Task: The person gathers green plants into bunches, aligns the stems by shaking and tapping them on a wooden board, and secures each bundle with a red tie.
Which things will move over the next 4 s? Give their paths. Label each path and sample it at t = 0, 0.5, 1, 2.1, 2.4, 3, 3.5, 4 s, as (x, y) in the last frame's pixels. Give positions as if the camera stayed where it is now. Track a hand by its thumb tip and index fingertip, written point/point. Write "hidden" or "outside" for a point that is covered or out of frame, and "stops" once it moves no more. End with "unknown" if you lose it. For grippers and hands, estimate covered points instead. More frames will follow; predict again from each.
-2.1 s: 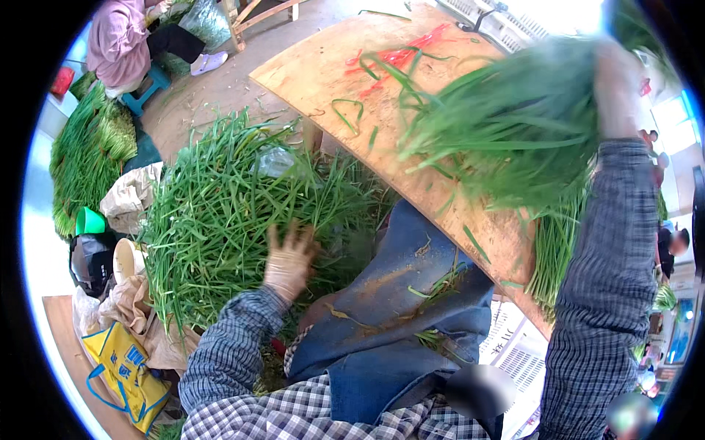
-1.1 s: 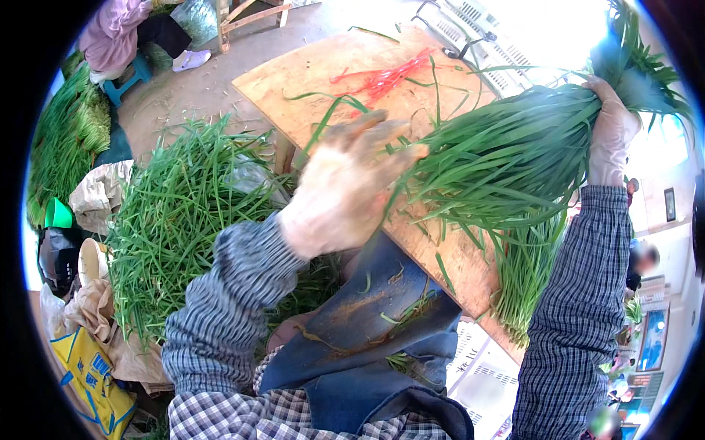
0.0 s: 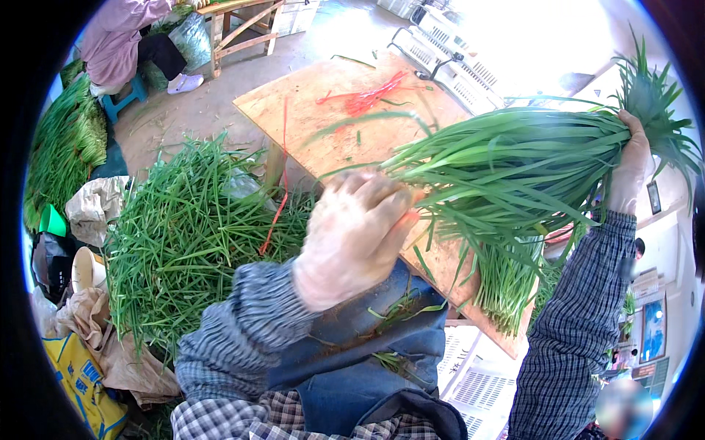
bunch of green chives: (527, 159) (536, 167) (530, 179) (518, 203) (501, 199) (499, 202) (501, 207) (498, 220)
red tie strip: (285, 189) (285, 189) (285, 189) (285, 189) (285, 189) (285, 189) (285, 189) (283, 153)
left hand: (400, 218)/(407, 194) (425, 199)/(410, 166) (429, 217)/(433, 199) (419, 197)/(421, 196) (418, 233)/(424, 221) (404, 237)/(414, 229) (183, 290)/(186, 274) (287, 163)/(287, 160)
right hand: (620, 109)/(616, 111) (634, 118)/(629, 120) (638, 129)/(631, 131) (622, 153)/(618, 156) (601, 139)/(596, 146) (589, 148)/(584, 151) (593, 156)/(584, 153) (591, 158)/(584, 160)

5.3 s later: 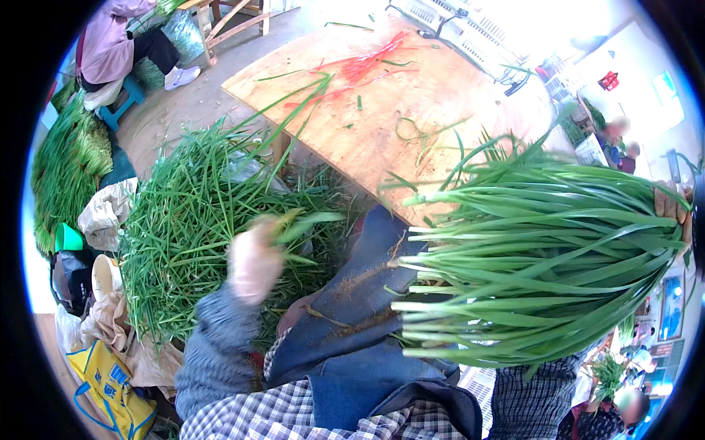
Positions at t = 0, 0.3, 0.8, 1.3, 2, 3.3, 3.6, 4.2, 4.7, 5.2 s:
bunch of green chives: (545, 253) (546, 263) (533, 268) (547, 276) (526, 266) (534, 284) (544, 280) (521, 282) (434, 186) (441, 201)
left hand: (280, 240)/(281, 223) (387, 249)/(372, 207) (457, 228)/(456, 223) (434, 235)/(435, 221) (311, 268)/(305, 235) (461, 284)/(466, 205) (494, 290)/(512, 241) (449, 177)/(475, 138) (332, 254)/(383, 268) (268, 283)/(277, 292)
right hand: (683, 209)/(677, 186) (684, 231)/(676, 217) (680, 239)/(671, 230) (690, 254)/(681, 244) (687, 247)/(682, 229) (672, 257)/(676, 211) (672, 246)/(676, 209) (677, 208)/(668, 244) (545, 149)/(534, 149) (531, 160)/(533, 164)

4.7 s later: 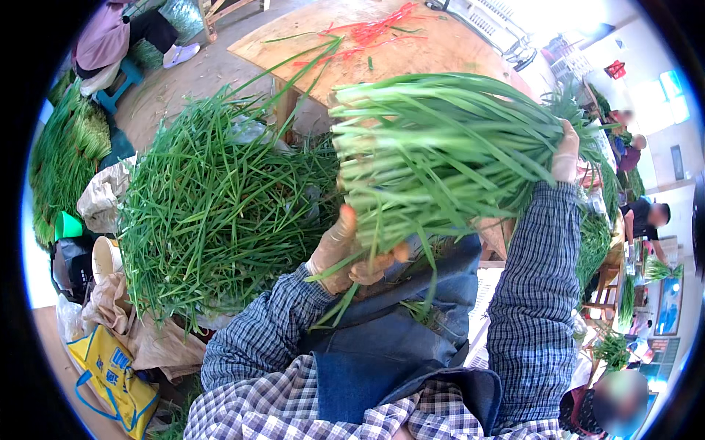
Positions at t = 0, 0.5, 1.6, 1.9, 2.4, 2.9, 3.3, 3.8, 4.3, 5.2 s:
bunch of green chives: (452, 148) (458, 165) (471, 136) (474, 130) (459, 119) (461, 118) (462, 144) (475, 139) (462, 157) (484, 163)
left hand: (351, 204)/(405, 223) (279, 239)/(288, 250) (242, 201)/(257, 176) (396, 152)/(388, 131) (441, 136)/(436, 112) (416, 99)/(426, 96) (239, 150)/(257, 154) (412, 162)/(397, 141) (293, 150)/(277, 128) (398, 151)/(389, 134)
right hand: (564, 118)/(552, 118) (550, 128)/(551, 133) (581, 118)/(563, 111) (584, 105)/(571, 100) (571, 92)/(569, 98) (572, 88)/(568, 99) (578, 110)/(563, 104) (586, 106)/(573, 98) (572, 113)/(562, 109) (587, 117)/(578, 115)

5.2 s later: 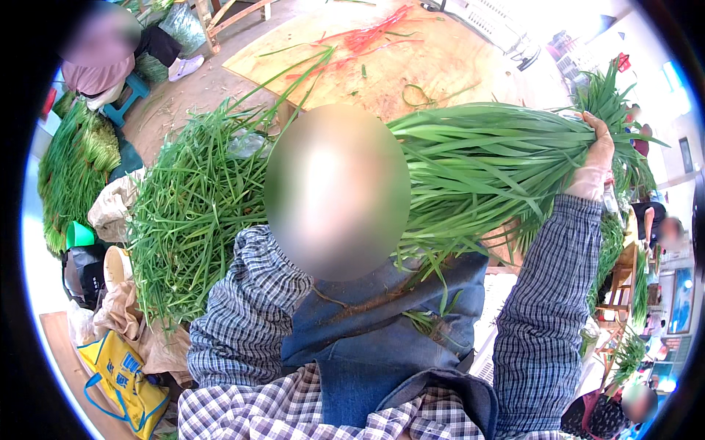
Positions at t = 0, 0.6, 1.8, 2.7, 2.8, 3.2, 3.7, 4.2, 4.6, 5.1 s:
bunch of green chives: (485, 167) (490, 162) (483, 172) (489, 186) (492, 191) (501, 198) (506, 209) (508, 231) (510, 225) (514, 239)
left hand: (387, 162)/(379, 144) (439, 134)/(443, 127) (394, 174)/(375, 125) (262, 221)/(276, 207) (261, 217)/(270, 197) (356, 226)/(368, 208) (376, 202)/(389, 184) (371, 210)/(384, 180) (308, 211)/(316, 193) (419, 233)/(420, 224)
right hand: (589, 114)/(581, 111) (586, 105)/(578, 105) (590, 112)/(582, 108) (597, 126)/(590, 124) (597, 127)/(591, 126) (607, 140)/(600, 134) (617, 152)/(608, 138) (625, 164)/(617, 162) (626, 172)/(618, 174) (630, 183)/(623, 180)

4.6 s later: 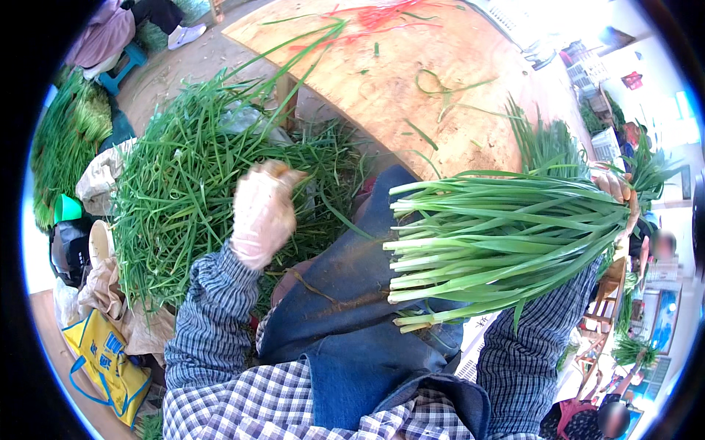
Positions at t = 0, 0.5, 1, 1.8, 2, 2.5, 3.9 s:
bunch of green chives: (512, 231) (515, 245) (516, 250) (521, 269) (520, 267) (509, 268) (461, 194)
left hand: (304, 196)/(314, 178) (423, 232)/(424, 222) (418, 250)/(436, 209) (293, 200)/(307, 175) (412, 214)/(442, 192) (251, 223)/(264, 210) (354, 212)/(411, 225)
right hand: (635, 197)/(627, 197) (637, 208)/(631, 204) (639, 213)/(630, 213) (632, 220)/(629, 214) (637, 223)/(635, 223) (659, 238)/(647, 267) (589, 137)/(580, 124)

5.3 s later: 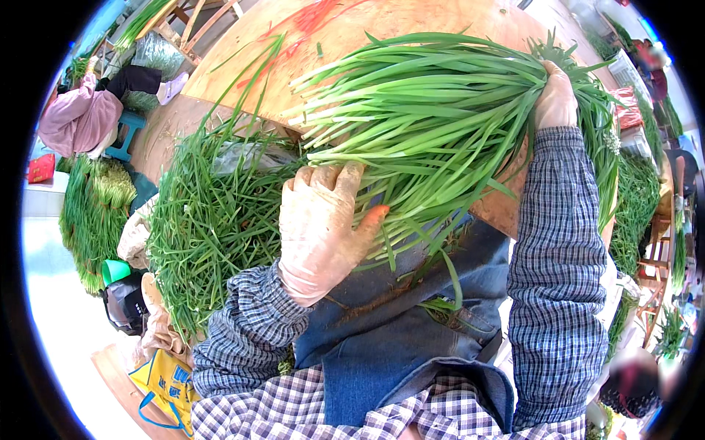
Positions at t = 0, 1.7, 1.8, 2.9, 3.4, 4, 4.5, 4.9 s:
left hand: (376, 211)/(363, 161) (211, 221)/(231, 212) (199, 229)/(216, 220) (305, 202)/(307, 198) (289, 217)/(268, 179) (296, 231)/(301, 207) (208, 281)/(210, 274) (349, 191)/(350, 179)
right hand: (540, 56)/(545, 78) (538, 66)/(535, 74) (539, 65)/(536, 73) (539, 64)/(537, 76) (539, 66)/(535, 75) (537, 65)/(533, 74) (531, 65)/(526, 73) (527, 65)/(522, 71)

